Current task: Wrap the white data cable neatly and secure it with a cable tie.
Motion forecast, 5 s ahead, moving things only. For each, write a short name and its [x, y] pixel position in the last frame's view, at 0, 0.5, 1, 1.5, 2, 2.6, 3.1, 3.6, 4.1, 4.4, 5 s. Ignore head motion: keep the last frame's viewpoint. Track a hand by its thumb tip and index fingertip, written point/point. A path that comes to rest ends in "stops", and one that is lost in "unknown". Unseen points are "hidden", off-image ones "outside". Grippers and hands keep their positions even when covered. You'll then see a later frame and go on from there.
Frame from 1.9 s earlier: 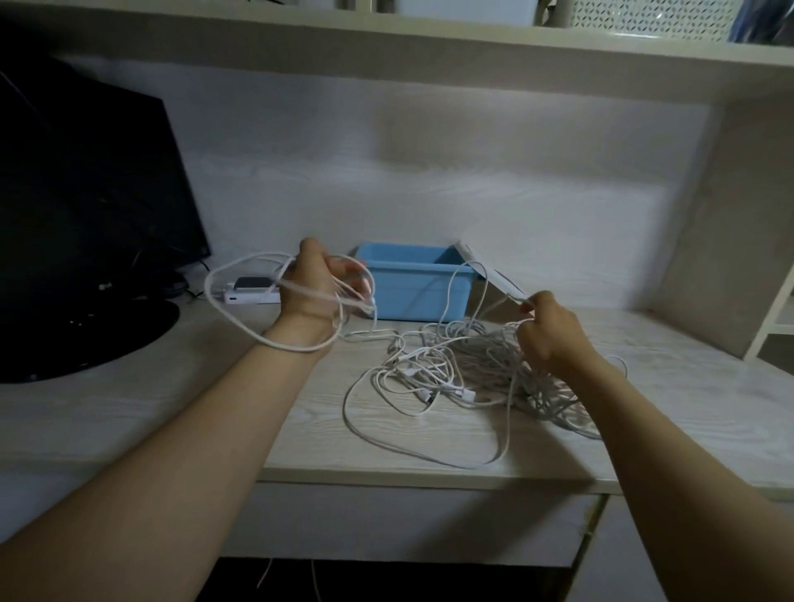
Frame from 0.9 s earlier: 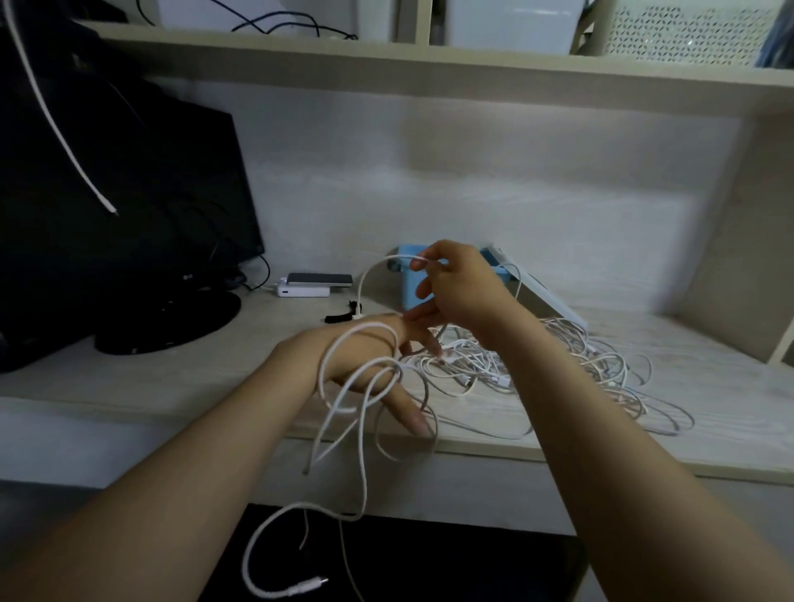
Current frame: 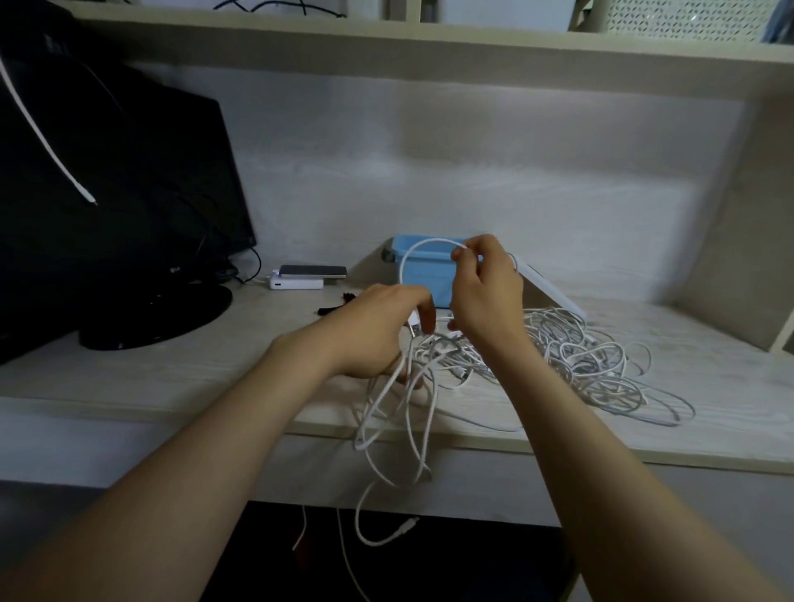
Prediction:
white USB data cable: [399, 403] [420, 250] [405, 304] [386, 341] [404, 296] [414, 304] [389, 293] [397, 288] [407, 310] [399, 320] [402, 292]
left hand: [421, 374]/[429, 322] [402, 265]/[415, 281] [404, 224]/[419, 248] [389, 261]/[395, 276] [402, 264]/[406, 316] [403, 274]/[422, 287] [396, 248]/[391, 262] [392, 258]/[392, 271] [405, 292]/[420, 312] [404, 292]/[391, 295] [403, 250]/[405, 267]
right hand: [466, 247]/[455, 256] [447, 269]/[439, 276] [408, 301]/[394, 310] [397, 353]/[377, 373] [422, 286]/[417, 278] [436, 274]/[415, 277] [400, 336]/[386, 362] [404, 314]/[410, 337] [412, 302]/[413, 284] [423, 285]/[415, 308] [408, 340]/[389, 376]

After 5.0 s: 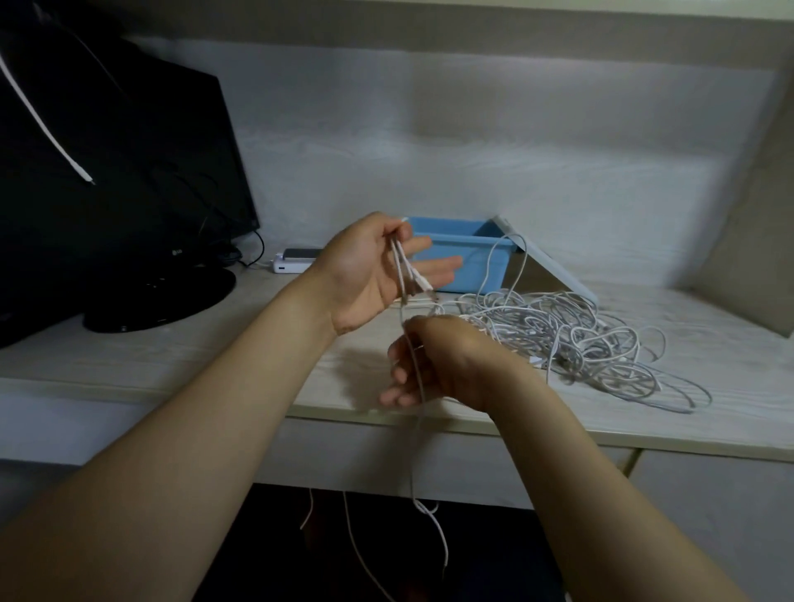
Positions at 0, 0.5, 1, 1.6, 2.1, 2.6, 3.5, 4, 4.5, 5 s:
white USB data cable: [407, 273] [400, 289] [419, 295] [392, 276] [394, 298] [403, 307] [382, 251] [382, 262] [427, 307] [401, 269]
left hand: [408, 228]/[409, 247] [403, 269]/[410, 287] [419, 253]/[400, 268] [401, 241]/[406, 252] [398, 281]/[406, 301] [393, 269]/[358, 284] [366, 221]/[366, 234] [388, 250]/[388, 265] [432, 265]/[401, 290] [402, 236]/[415, 251]
right hand: [412, 323]/[392, 360] [422, 304]/[400, 292] [441, 255]/[428, 255] [390, 341]/[382, 348] [411, 307]/[402, 302] [503, 297]/[489, 278] [407, 294]/[380, 332] [404, 311]/[396, 330] [472, 234]/[459, 289] [407, 327]/[395, 344]

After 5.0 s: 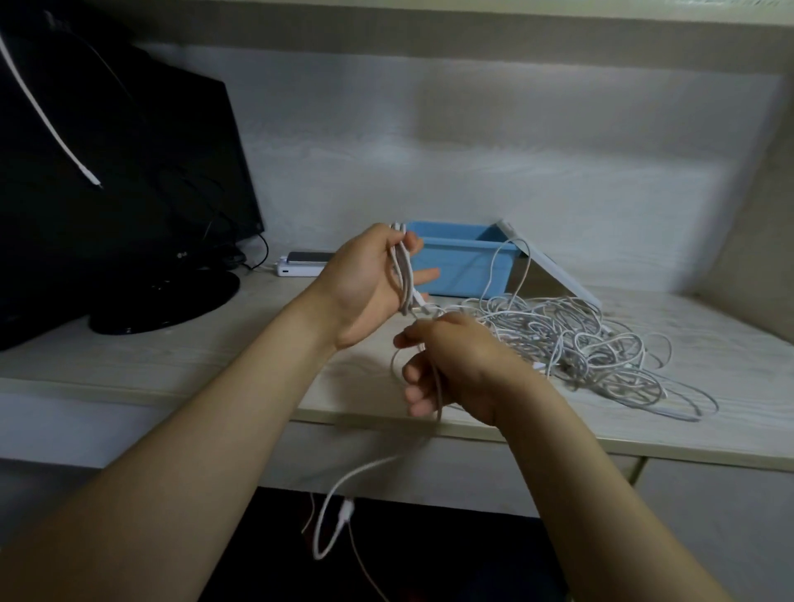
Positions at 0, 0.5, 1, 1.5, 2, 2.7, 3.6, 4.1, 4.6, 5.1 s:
white USB data cable: [404, 273] [405, 303] [420, 296] [390, 257] [399, 284] [417, 317] [409, 272] [381, 278] [331, 258] [342, 257]
left hand: [406, 240]/[419, 255] [415, 274]/[419, 312] [410, 247]/[401, 269] [379, 215]/[371, 235] [395, 226]/[410, 252] [430, 235]/[418, 310] [404, 300]/[428, 265] [396, 294]/[411, 280] [348, 263]/[352, 264] [362, 263]/[363, 265]
right hand: [410, 331]/[397, 348] [427, 285]/[423, 309] [474, 253]/[462, 298] [435, 301]/[410, 321] [421, 337]/[425, 336] [425, 303]/[417, 249] [399, 227]/[408, 245] [384, 230]/[384, 249] [365, 309]/[352, 281] [366, 301]/[366, 298]

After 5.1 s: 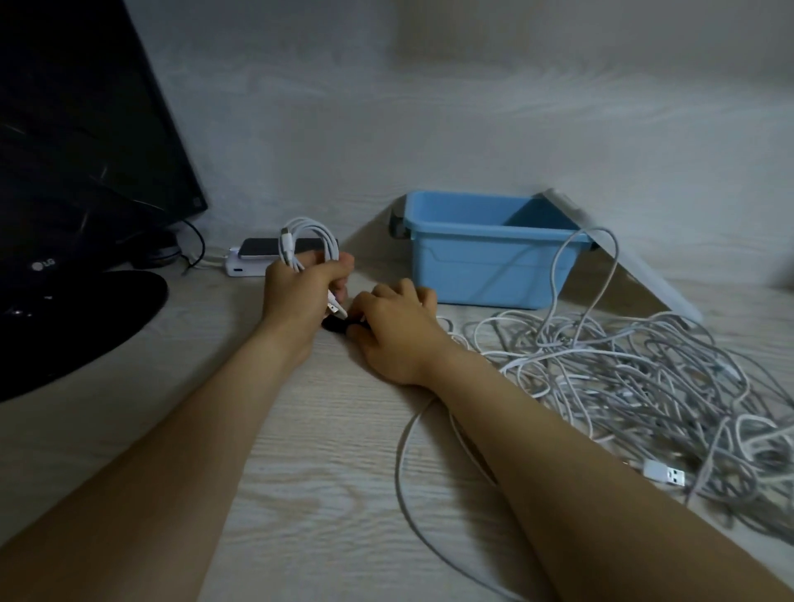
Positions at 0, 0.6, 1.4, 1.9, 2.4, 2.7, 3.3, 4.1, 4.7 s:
white USB data cable: [313, 258] [360, 273] [366, 275] [322, 250] [350, 252] [439, 272] [449, 303] [416, 261] [432, 270]
single black cable tie: hidden hidden [406, 273] [458, 227] [430, 244] [441, 233] [438, 245] [420, 252] [414, 270]
bunch of black cable ties: [340, 324] [401, 273] [404, 295] [359, 275] [371, 302] [324, 320] stops
left hand: [346, 265]/[346, 271] [399, 268]/[409, 274] [401, 271]/[408, 276] [356, 244]/[348, 250] [347, 272]/[336, 261] [426, 284]/[417, 258] [470, 332]/[474, 333] [416, 284]/[431, 295] [423, 286]/[432, 302]
right hand: [353, 325]/[354, 315] [415, 263]/[415, 271] [411, 274]/[407, 284] [461, 236]/[452, 246] [435, 260]/[419, 267] [411, 245]/[431, 258] [453, 242]/[466, 273] [434, 259]/[422, 284] [420, 275]/[422, 301]

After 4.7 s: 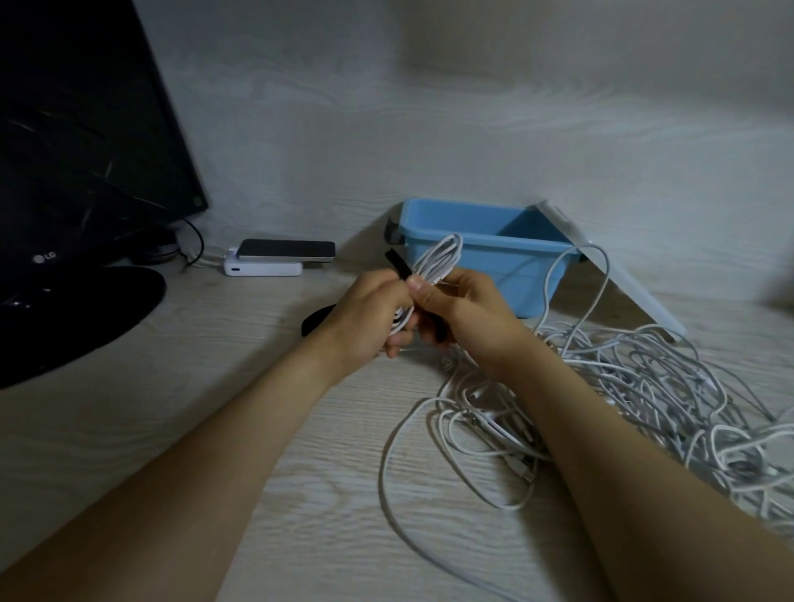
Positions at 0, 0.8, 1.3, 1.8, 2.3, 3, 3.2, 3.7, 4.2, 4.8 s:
white USB data cable: [424, 276] [433, 281] [427, 274] [445, 279] [444, 282] [433, 307] [422, 304] [426, 314] [421, 311] [418, 310]
single black cable tie: [407, 276] [408, 279] [406, 279] [417, 276] [421, 285] [441, 301] [442, 301] [426, 314] stops
left hand: [415, 291]/[423, 307] [412, 261]/[422, 284] [409, 261]/[424, 231] [426, 271]/[436, 278] [430, 283]/[441, 289] [441, 295]/[437, 315] [442, 291]/[441, 291] [430, 294]/[435, 307] [441, 294]/[441, 301] [420, 303]/[413, 314]
right hand: [412, 280]/[413, 305] [426, 287]/[421, 282] [437, 273]/[424, 260] [433, 290]/[422, 285] [456, 288]/[435, 279] [445, 269]/[446, 281] [444, 265]/[445, 276] [433, 278]/[432, 286] [436, 281]/[432, 295] [425, 282]/[426, 292]

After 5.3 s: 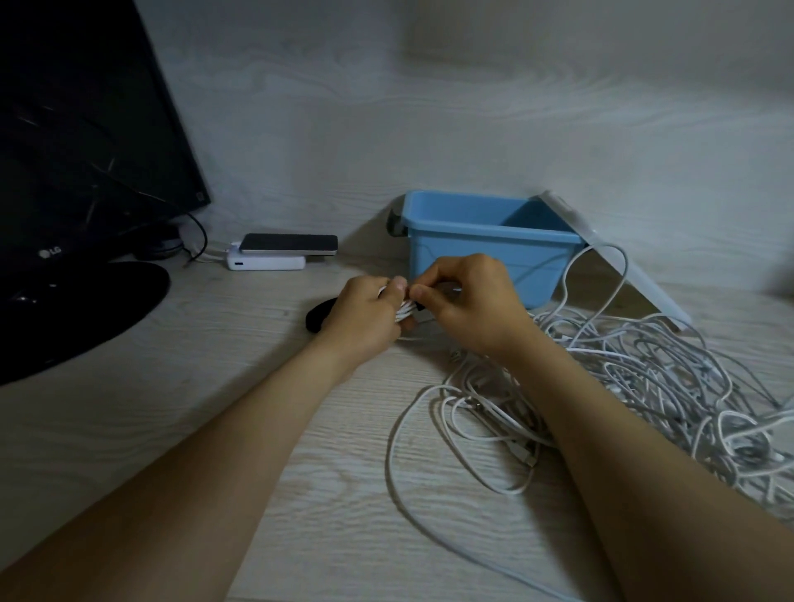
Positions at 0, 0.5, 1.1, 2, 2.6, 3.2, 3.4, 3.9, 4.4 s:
white USB data cable: [412, 305] [402, 288] [470, 206] hidden hidden hidden hidden hidden hidden
second white data cable, loosely bunched: hidden hidden hidden hidden [677, 386] [716, 326] [686, 300] [444, 271] [395, 283]
left hand: [400, 278]/[411, 311] [379, 253]/[405, 285] [419, 303]/[415, 310] [437, 319]/[430, 333] [721, 513]/[708, 379] [657, 482]/[670, 395] outside/[781, 362] [441, 219]/[485, 238] [474, 333]/[408, 304]
right hand: [417, 290]/[415, 294] [427, 285]/[412, 272] [503, 220]/[487, 190] [463, 251]/[454, 225] [689, 397]/[720, 334] outside/[755, 264] [789, 192]/[740, 151] [548, 294]/[513, 242] [584, 358]/[556, 331]

